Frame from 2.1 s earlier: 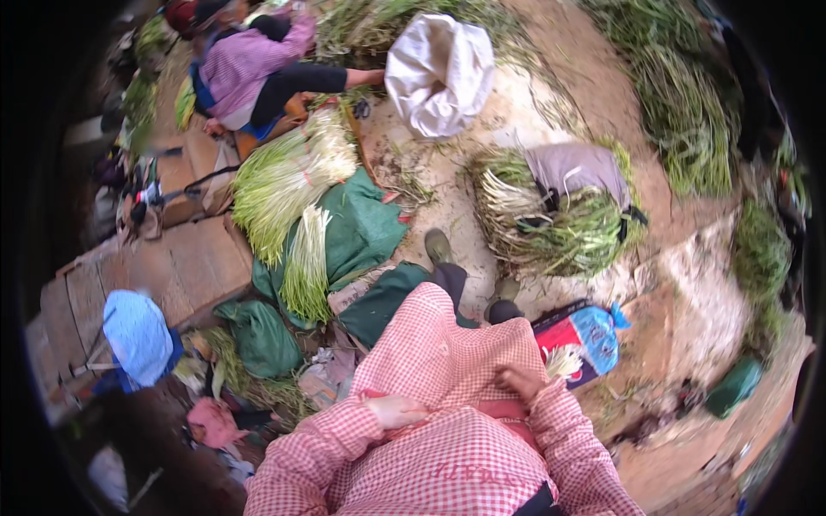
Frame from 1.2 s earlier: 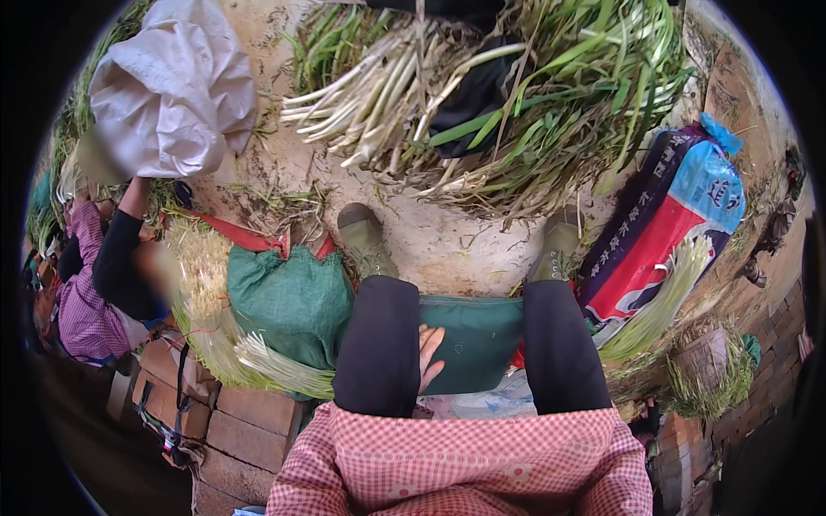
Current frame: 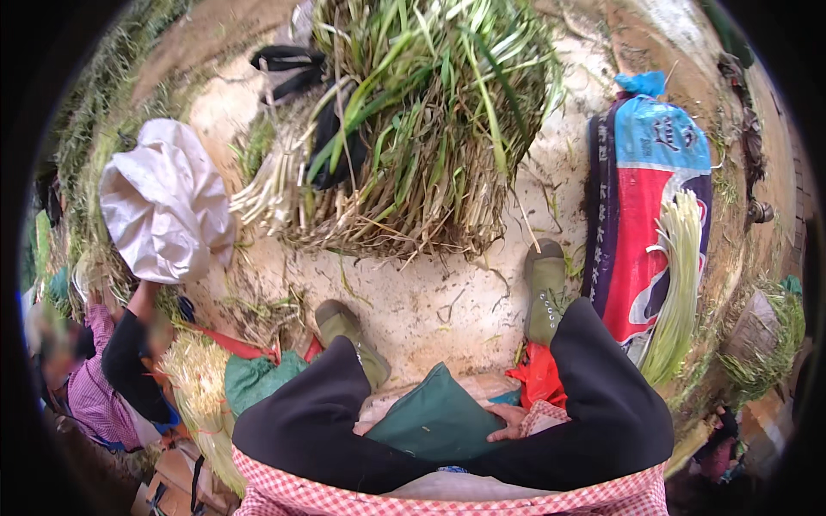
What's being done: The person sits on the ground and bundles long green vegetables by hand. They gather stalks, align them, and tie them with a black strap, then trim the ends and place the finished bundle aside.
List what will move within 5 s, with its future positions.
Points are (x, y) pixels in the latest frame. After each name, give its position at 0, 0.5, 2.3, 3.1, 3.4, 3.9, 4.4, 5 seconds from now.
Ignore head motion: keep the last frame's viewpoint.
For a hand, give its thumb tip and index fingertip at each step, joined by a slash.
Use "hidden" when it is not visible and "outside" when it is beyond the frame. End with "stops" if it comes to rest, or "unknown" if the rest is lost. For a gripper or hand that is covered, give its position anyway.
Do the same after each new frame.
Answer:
large bundle of green stalks: (413, 123) (413, 123) (415, 85) (426, 103) (416, 95) (396, 98) (409, 117) (378, 174)
white woven sack: (165, 200) (165, 200) (165, 200) (167, 213) (177, 244) (177, 253) stops
dark green seat bag: (436, 419) hidden (417, 382) stops
black strap: (329, 123) (329, 123) (285, 76) (277, 91) stops
gray-brown wrapping cloth: (297, 39) (297, 39) (306, 26) (325, 39) (314, 39) (300, 39) (287, 71) (277, 89)
left hand: (389, 404)/(381, 388) (348, 354)/(342, 341) (327, 100)/(304, 78) (207, 257)/(191, 231) (203, 301)/(204, 287) (271, 138)/(257, 135) (311, 207)/(310, 202) (271, 253)/(269, 254)
right hand: (489, 439)/(484, 410) (532, 347)/(537, 328) (500, 166)/(500, 147) (520, 165)/(518, 161) (518, 155)/(510, 154) (491, 161)/(484, 151) (511, 157)/(503, 155) (466, 174)/(469, 169)

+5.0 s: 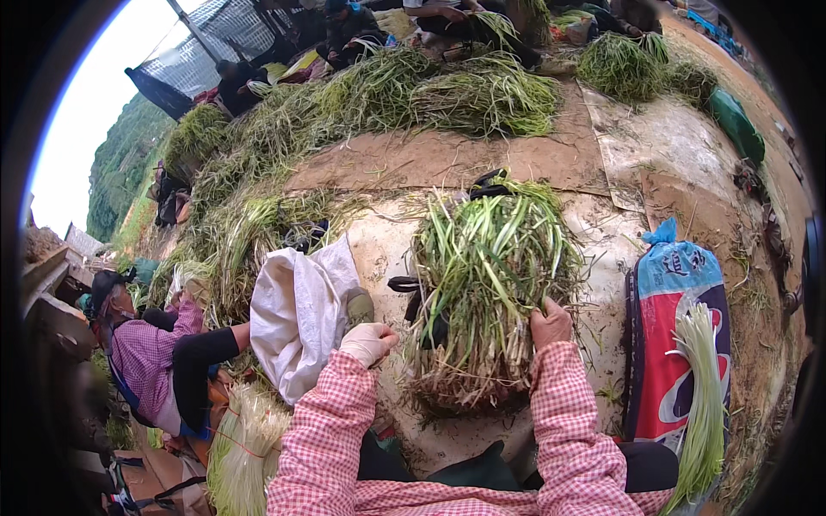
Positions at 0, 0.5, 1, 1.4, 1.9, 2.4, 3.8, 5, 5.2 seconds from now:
large bundle of green stalks: (490, 294) (508, 295) (508, 291) (506, 294) (494, 295) (498, 294) (508, 300) stops
black strap: (416, 297) (436, 297) (427, 285) (307, 348) (275, 476) (400, 312) (271, 353) (550, 277) (529, 284)
gray-brown wrapping cloth: (430, 238) (427, 246) (422, 242) (426, 260) (420, 269) (422, 258) (426, 264) (407, 279) (407, 279)
left hand: (402, 335)/(396, 338) (440, 305)/(427, 290) (417, 280)/(423, 285) (193, 336)/(208, 350) (120, 493)/(141, 504) (370, 320)/(360, 297) (161, 323)/(192, 359) (431, 333)/(428, 310) (363, 325)/(359, 320)
right hand: (537, 306)/(539, 305) (560, 313)/(559, 303) (562, 312)/(562, 301) (563, 311)/(562, 302) (546, 301)/(552, 294) (560, 313)/(568, 302) (588, 323)/(597, 308) (701, 222)/(711, 213) (723, 210)/(731, 196)

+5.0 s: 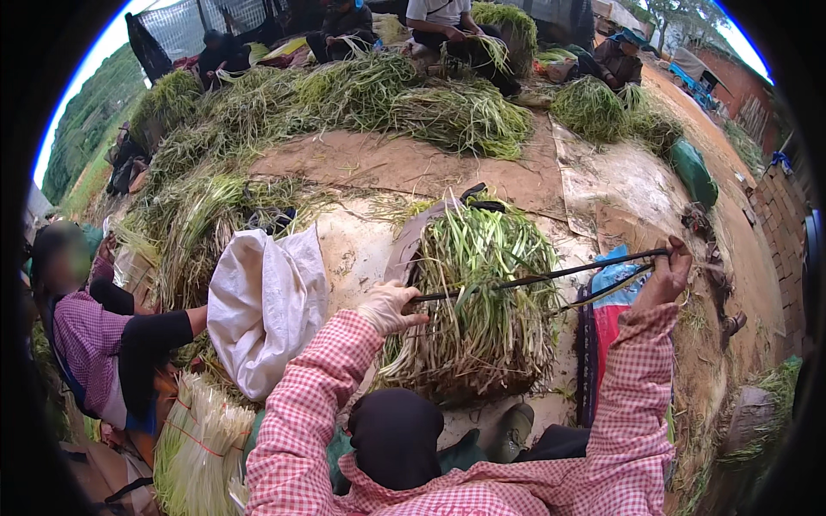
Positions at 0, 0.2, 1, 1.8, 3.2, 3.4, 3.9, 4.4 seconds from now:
black strap: (536, 279) (520, 282) (484, 309) (530, 293) (486, 316) (480, 320) (481, 317) (486, 311)
black strap: (481, 200) (481, 200) (481, 200) (470, 210) (243, 228) (248, 236) (424, 218) (482, 211)
left hand: (422, 321)/(417, 300) (353, 309)/(346, 304) (449, 230)/(450, 222) (458, 210)/(450, 207) unknown
right hand: (665, 245)/(673, 239) (683, 238)/(690, 229) (474, 269)/(483, 245) (465, 283)/(473, 256) (483, 277)/(485, 256) (474, 276)/(478, 255) (476, 280)/(479, 259) (480, 282)/(485, 260)

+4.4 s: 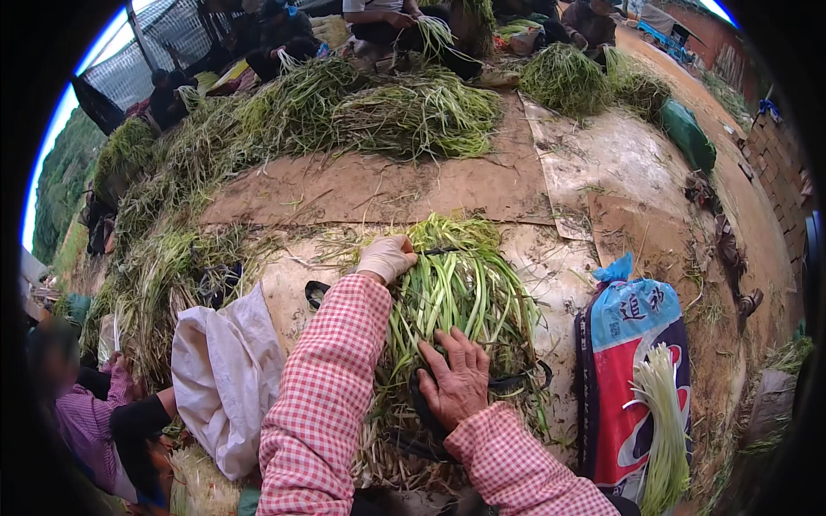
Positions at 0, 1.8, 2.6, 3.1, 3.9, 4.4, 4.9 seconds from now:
black strap: (432, 413) (547, 389) (516, 415) (465, 412) (508, 407) (584, 397) (587, 409)
black strap: (429, 252) (458, 364) (569, 349) (546, 337) (554, 375) (556, 367) (561, 349)
left hand: (411, 255)/(407, 247) (537, 405)/(541, 391) (465, 433)/(455, 426) (413, 437)/(417, 429) (436, 477)/(440, 462) (439, 479)/(436, 462) (446, 480)/(443, 460)
right hand: (424, 373)/(426, 344) (600, 424)/(595, 432) (540, 424)/(550, 407) (529, 377)/(530, 366) (593, 435)/(593, 413) (612, 393)/(609, 395) (552, 415)/(557, 397)

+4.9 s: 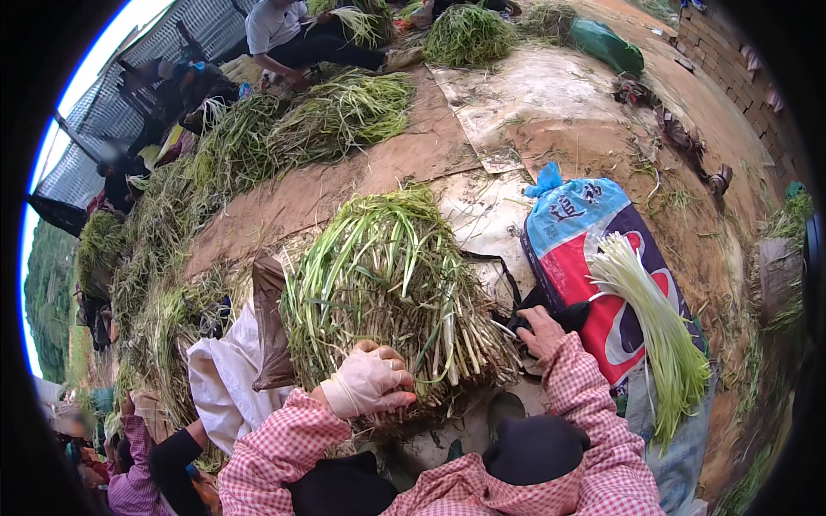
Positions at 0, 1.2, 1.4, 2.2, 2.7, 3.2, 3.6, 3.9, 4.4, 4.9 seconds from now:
large bundle of green stalks: (394, 297) (386, 297) (382, 300) (347, 337) (331, 339) (341, 330) (350, 326) (349, 328) (349, 325) (367, 325)
left hand: (413, 401)/(407, 384) (375, 278)/(369, 275) (401, 289)/(392, 286) (319, 346)/(305, 345) (346, 354)/(348, 346) (306, 379)/(279, 384) (316, 374)/(306, 376) (318, 375)/(305, 382) (310, 376)/(313, 382) (305, 378)/(321, 377)
right hand: (522, 331)/(522, 313) (465, 375)/(468, 345) (475, 370)/(478, 340) (403, 348)/(390, 312) (388, 353)/(393, 298) (405, 342)/(425, 300) (408, 337)/(429, 299) (407, 340)/(428, 300) (413, 335)/(434, 297) (406, 327)/(414, 293)

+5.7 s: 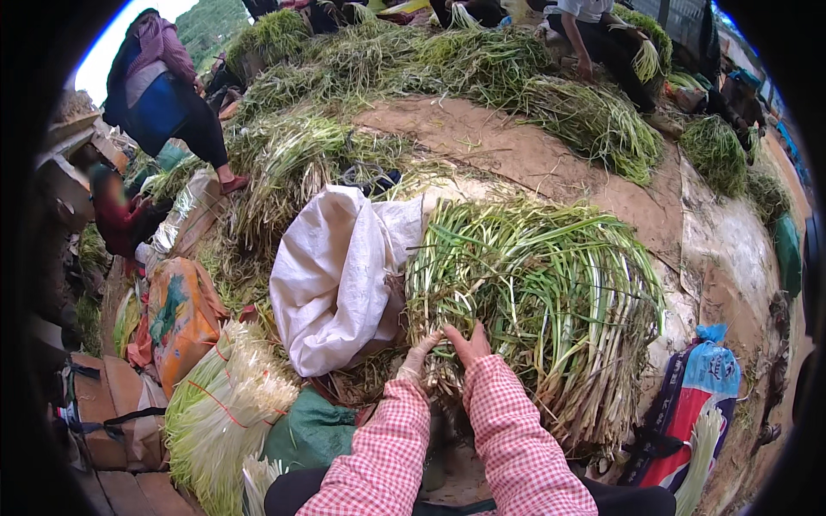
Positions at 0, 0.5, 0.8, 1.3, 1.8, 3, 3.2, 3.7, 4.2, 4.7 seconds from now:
white woven sack: (338, 275) (338, 275) (338, 275) (338, 275) (338, 275) (371, 301) (372, 310) stops
handful of green stalks: (452, 297) (546, 283) (637, 310) (634, 350) (634, 350) (631, 334) (630, 346) (631, 326) (645, 364) (675, 386)
left hand: (440, 331)/(441, 337) (572, 394)/(558, 352) (598, 394)/(586, 364) (597, 447)/(601, 399) (372, 510)/(372, 471) (426, 399)/(420, 367) (454, 472)/(467, 429) outside (583, 425)/(587, 386) (576, 425)/(585, 410)
right hand: (445, 329)/(482, 320) (598, 362)/(587, 327) (629, 385)/(629, 366) (610, 384)/(645, 359) (620, 389)/(663, 369) (613, 390)/(651, 371) (621, 378)/(661, 359) (627, 367)/(649, 337) (681, 392)/(683, 375) (671, 435)/(688, 420)

